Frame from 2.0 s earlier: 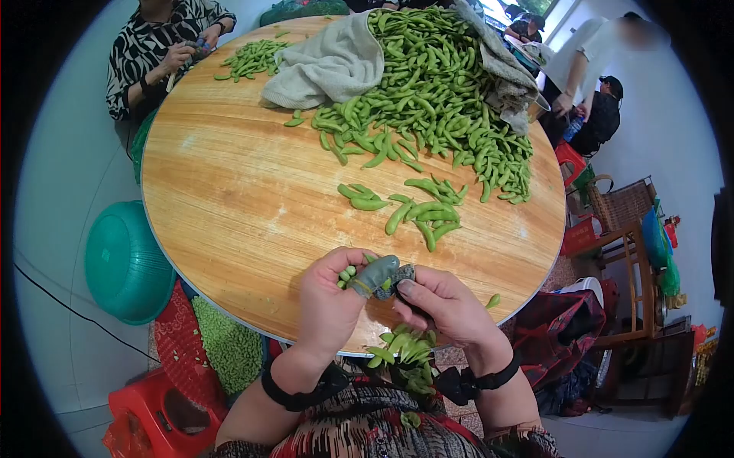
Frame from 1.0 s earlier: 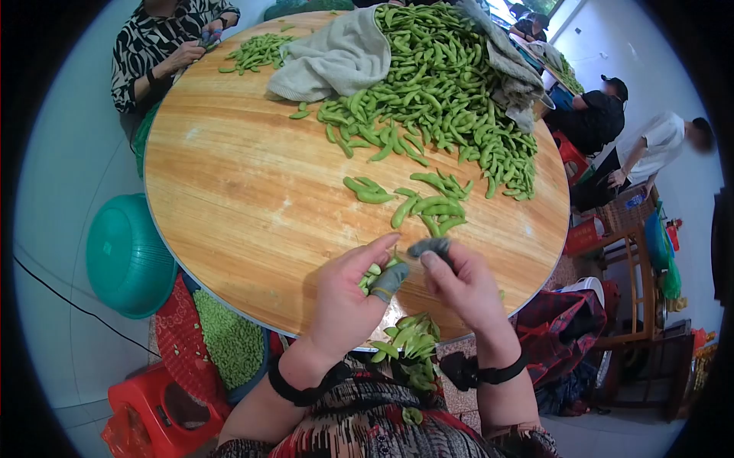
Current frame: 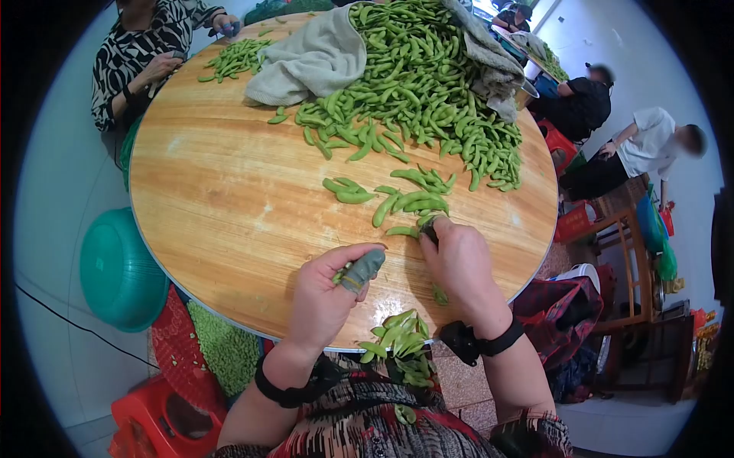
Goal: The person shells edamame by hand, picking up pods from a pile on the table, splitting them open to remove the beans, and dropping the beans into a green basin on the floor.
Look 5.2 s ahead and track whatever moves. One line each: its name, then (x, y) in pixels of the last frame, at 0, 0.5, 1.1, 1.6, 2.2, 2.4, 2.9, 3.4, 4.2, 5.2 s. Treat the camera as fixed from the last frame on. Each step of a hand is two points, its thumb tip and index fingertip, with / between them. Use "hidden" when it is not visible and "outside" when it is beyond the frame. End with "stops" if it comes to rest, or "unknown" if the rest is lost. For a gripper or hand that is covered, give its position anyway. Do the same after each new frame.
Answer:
green edamame pod: (404, 231) (389, 269) (386, 284) (392, 280) (367, 260) (355, 266) (380, 286) (440, 295) (440, 295) hidden
left hand: (365, 273)/(378, 248) (368, 273)/(377, 249) (373, 275)/(375, 274) (379, 280)/(384, 259) (352, 257)/(358, 233) (342, 258)/(354, 242) (342, 286)/(357, 267) (308, 335)/(309, 326) (266, 318)/(258, 285) (423, 301)/(427, 290)
right hand: (424, 239)/(440, 235) (396, 276)/(406, 271) (407, 281)/(395, 294) (403, 278)/(393, 287) (368, 274)/(381, 272) (362, 277)/(379, 273) (395, 301)/(399, 299) (407, 258)/(415, 251) (413, 238)/(429, 236) (438, 301)/(429, 314)

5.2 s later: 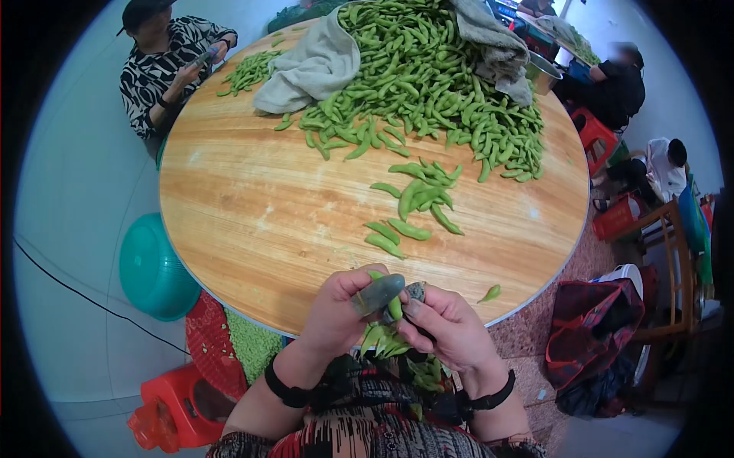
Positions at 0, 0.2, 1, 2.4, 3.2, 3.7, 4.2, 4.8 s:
green edamame pod: (391, 300) (389, 277) (390, 274) hidden hidden hidden hidden hidden
green edamame pod: (384, 245) (384, 245) (384, 245) (364, 276) (387, 265) (381, 266) hidden hidden
green edamame pod: (383, 231) (383, 231) (383, 231) (383, 231) (383, 231) (383, 231) (383, 231) (391, 266)
left hand: (388, 300)/(397, 289) (400, 294)/(398, 265) (382, 293)/(393, 260) (361, 282)/(363, 269) (385, 276)/(385, 261) (358, 264)/(372, 246) (244, 267)/(246, 238) (354, 286)/(375, 255)
right hand: (409, 302)/(397, 315) (407, 298)/(406, 304) (395, 287)/(400, 282) (405, 272)/(392, 272) (388, 280)/(381, 286) (395, 251)/(399, 250) (383, 299)/(389, 287) (389, 272)/(384, 279)

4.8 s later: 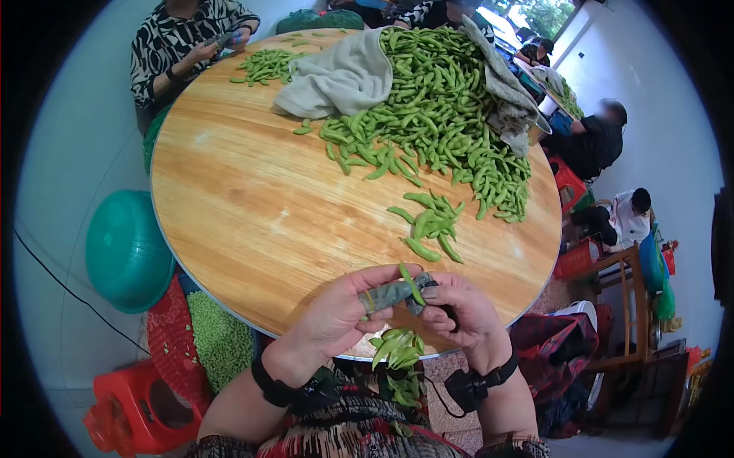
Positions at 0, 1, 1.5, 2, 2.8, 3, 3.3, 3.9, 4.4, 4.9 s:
green edamame pod: (411, 284) (394, 278) (392, 284) (395, 287) (390, 266) (414, 269) (400, 305) (401, 333) hidden hidden
green edamame pod: (421, 250) (421, 250) (421, 250) (421, 250) (421, 250) (421, 250) (421, 250) (421, 250) (406, 263) (387, 282)
left hand: (393, 299)/(412, 273) (394, 296)/(398, 292) (402, 306)/(406, 272) (396, 303)/(406, 273) (395, 289)/(395, 253) (396, 301)/(403, 267) (383, 289)/(392, 278) (395, 313)/(397, 310) (385, 282)/(390, 263) (382, 283)/(392, 276)
right hand: (425, 289)/(419, 295) (408, 307)/(396, 312) (425, 297)/(420, 309) (427, 287)/(424, 282) (402, 274)/(394, 271) (416, 279)/(414, 277) (415, 298)/(408, 311) (415, 318)/(406, 334) (423, 278)/(436, 278) (413, 305)/(404, 318)

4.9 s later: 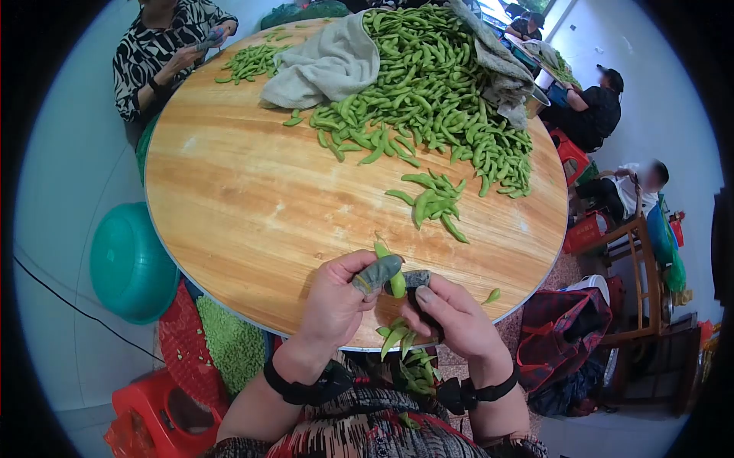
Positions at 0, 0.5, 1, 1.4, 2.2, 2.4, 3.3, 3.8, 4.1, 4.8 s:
green edamame pod: (390, 268) (391, 276) (401, 282) (393, 285) (378, 256) (375, 259) hidden hidden hidden hidden
green edamame pod: hidden hidden hidden hidden hidden hidden hidden hidden (385, 249) (387, 276)
left hand: (383, 270)/(393, 262) (382, 269)/(394, 265) (393, 298)/(404, 273) (385, 280)/(396, 270) (375, 263)/(387, 252) (371, 270)/(385, 252) (387, 282)/(380, 251) (380, 273)/(385, 259) (337, 237)/(351, 239) (376, 269)/(384, 250)
right hand: (417, 290)/(409, 305) (419, 287)/(407, 301) (431, 286)/(422, 300) (416, 286)/(415, 305) (381, 275)/(398, 280) (383, 277)/(399, 275) (400, 263)/(411, 267) (436, 258)/(432, 267) (398, 263)/(415, 263) (405, 279)/(401, 299)

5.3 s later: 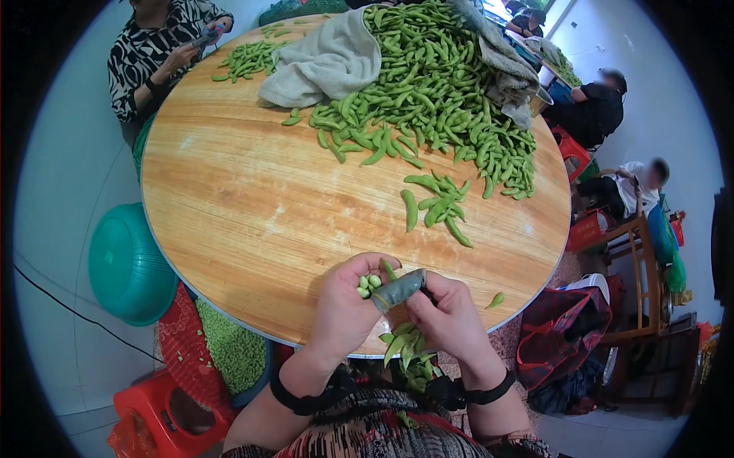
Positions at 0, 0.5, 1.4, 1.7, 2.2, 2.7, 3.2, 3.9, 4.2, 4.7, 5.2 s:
green edamame pod: (391, 274) (410, 277) (434, 265) (421, 285) (417, 295) (390, 345) (390, 294) (390, 294) (390, 294) (390, 294) hidden
green edamame pod: (411, 210) (411, 210) (411, 210) (411, 210) (411, 210) (411, 210) (384, 220) (414, 266) (423, 275) (410, 252) (408, 258)
left hand: (402, 288)/(399, 267) (402, 294)/(416, 254) (389, 282)/(393, 259) (408, 295)/(413, 278) (408, 307)/(409, 285) (238, 308)/(237, 299) (221, 347)/(215, 324) (404, 255)/(409, 255) (416, 268)/(419, 268) (412, 263)/(410, 240) (403, 274)/(385, 216)
right hand: (405, 289)/(404, 299) (419, 280)/(416, 278) (439, 263)/(442, 262) (422, 290)/(426, 286) (424, 297)/(425, 294) (406, 352)/(415, 341) (411, 226)/(411, 218) (437, 272)/(428, 294) (430, 277)/(414, 289) (428, 263)/(428, 272) (437, 247)/(429, 251)

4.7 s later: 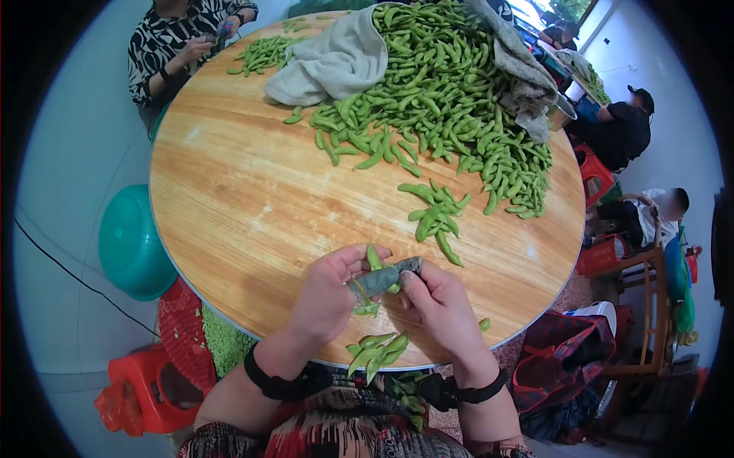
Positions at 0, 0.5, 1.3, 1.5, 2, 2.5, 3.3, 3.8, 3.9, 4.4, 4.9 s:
green edamame pod: (380, 268) (373, 275) (370, 317) (377, 325) (388, 316) (372, 292) (356, 289) (352, 288) (331, 370) hidden hidden
long green edamame pod: (447, 248) (447, 248) (447, 248) (447, 248) (447, 248) (447, 248) (447, 248) (447, 248) (447, 248) (383, 291) (373, 292)
left hand: (383, 280)/(386, 254) (372, 290)/(356, 228) (376, 327)/(388, 283) (381, 336)/(401, 297) (381, 325)/(385, 295) (361, 279)/(361, 269) (358, 276)/(363, 272) (350, 271)/(361, 275) (335, 265)/(348, 264) (383, 319)/(397, 283) (361, 300)/(376, 289)
right hand: (402, 281)/(403, 290) (413, 265)/(406, 269) (391, 295)/(388, 290) (393, 299)/(388, 296) (403, 289)/(409, 301) (401, 275)/(404, 275) (360, 305)/(377, 310) (370, 299)/(377, 306) (359, 378)/(371, 366) (386, 312)/(383, 312) (390, 311)/(379, 331)

